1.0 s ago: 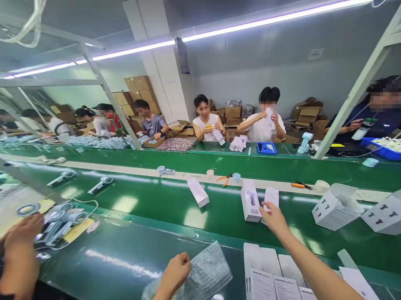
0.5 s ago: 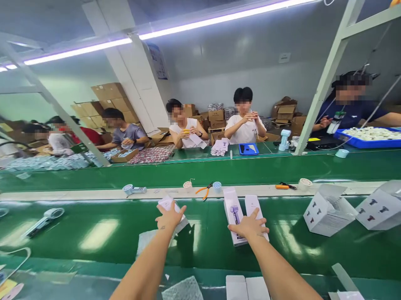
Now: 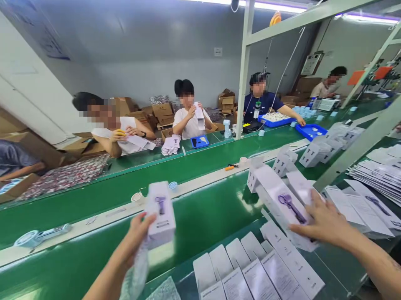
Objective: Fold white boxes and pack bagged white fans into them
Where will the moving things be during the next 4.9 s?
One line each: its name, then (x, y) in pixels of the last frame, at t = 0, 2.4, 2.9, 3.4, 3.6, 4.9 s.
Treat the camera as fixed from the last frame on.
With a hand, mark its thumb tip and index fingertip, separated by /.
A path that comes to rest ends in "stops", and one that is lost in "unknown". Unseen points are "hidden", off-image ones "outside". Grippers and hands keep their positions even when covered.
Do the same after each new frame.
white fan box: hidden (68, 257) (68, 257) (100, 271) (84, 289) hidden
white fan box: hidden (98, 290) (98, 290) (107, 266) (126, 240) hidden
bubble wrap bag: (136, 271) hidden outside outside stops

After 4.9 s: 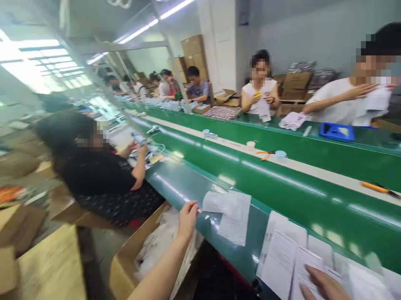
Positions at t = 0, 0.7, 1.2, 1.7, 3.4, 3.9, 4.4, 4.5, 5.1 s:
bunch of bubble wrap bags: hidden (165, 257) (195, 226) (238, 270) hidden (198, 295) outside outside (209, 268)
left hand: (199, 203)/(199, 203) (170, 268)/(166, 266) (183, 246)/(182, 245) (200, 233)/(198, 233) (167, 227)/(171, 223) (158, 239)/(165, 245) (168, 244)/(166, 236) (183, 251)/(173, 248) (173, 221)/(179, 224)

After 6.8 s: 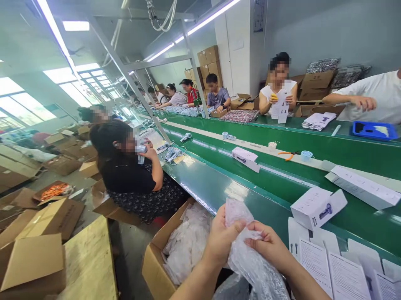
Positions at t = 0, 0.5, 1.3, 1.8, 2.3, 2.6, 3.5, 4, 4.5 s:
bunch of bubble wrap bags: (252, 258) (267, 263) (222, 267) (234, 261) (247, 254) (256, 244) (264, 227) (258, 223) (262, 236)
left hand: (244, 222)/(239, 207) (224, 216)/(221, 206) (206, 256)/(214, 247) (208, 225)/(207, 228) (222, 255)/(221, 255) (242, 256)/(227, 202) (252, 232)/(255, 228) (263, 212)/(265, 204) (211, 185)/(210, 184)
right hand: (246, 240)/(243, 235) (268, 238)/(262, 233) unknown

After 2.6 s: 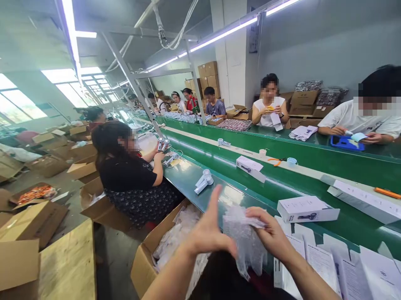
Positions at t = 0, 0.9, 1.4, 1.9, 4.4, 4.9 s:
bunch of bubble wrap bags: (244, 236) (252, 219) (249, 219) (251, 231) stops
light blue handheld fan: (204, 183) (204, 183) (204, 183) (207, 182) hidden (248, 207)
white fan box: (367, 203) (367, 203) (367, 203) (367, 203) outside hidden
left hand: (230, 238)/(219, 196) (242, 229)/(244, 225) (253, 213)/(255, 205) (207, 188)/(205, 187) unknown
right hand: (257, 225)/(250, 219) (258, 233)/(253, 223) (246, 235)/(243, 218) (247, 238)/(244, 221) outside unknown

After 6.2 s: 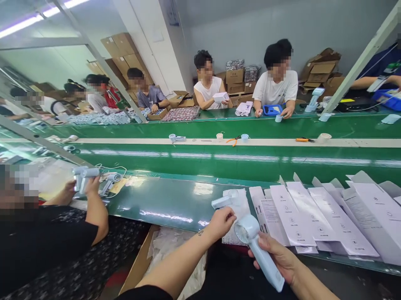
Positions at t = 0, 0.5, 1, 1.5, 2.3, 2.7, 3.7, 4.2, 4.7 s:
light blue handheld fan: (258, 249) (264, 239) (274, 232) (266, 232) (253, 212) (238, 202) (292, 180) (277, 159) (267, 145)
light blue handheld fan: hidden hidden hidden hidden hidden hidden (165, 187) (165, 187) (177, 183)
bubble wrap bag: hidden (251, 212) (256, 200) (251, 205) (250, 217) (236, 208) (291, 181) (276, 159) (267, 145)
white fan box: hidden hidden hidden hidden (290, 219) (287, 215) (273, 187) (279, 166) (282, 154)
left hand: (234, 219)/(234, 222) (245, 213)/(241, 217) (244, 217)/(251, 214) (255, 213)/(257, 210) (249, 206)/(252, 205) (230, 207)/(233, 192) (281, 198)/(284, 198) (175, 207)/(176, 205) (184, 190)/(185, 197)
right hand: (255, 237)/(250, 233) (255, 231)/(255, 226) (262, 219)/(261, 214) (260, 216)/(266, 223) (260, 186)/(265, 178) (277, 199)/(272, 188) (282, 191)/(287, 172) unknown

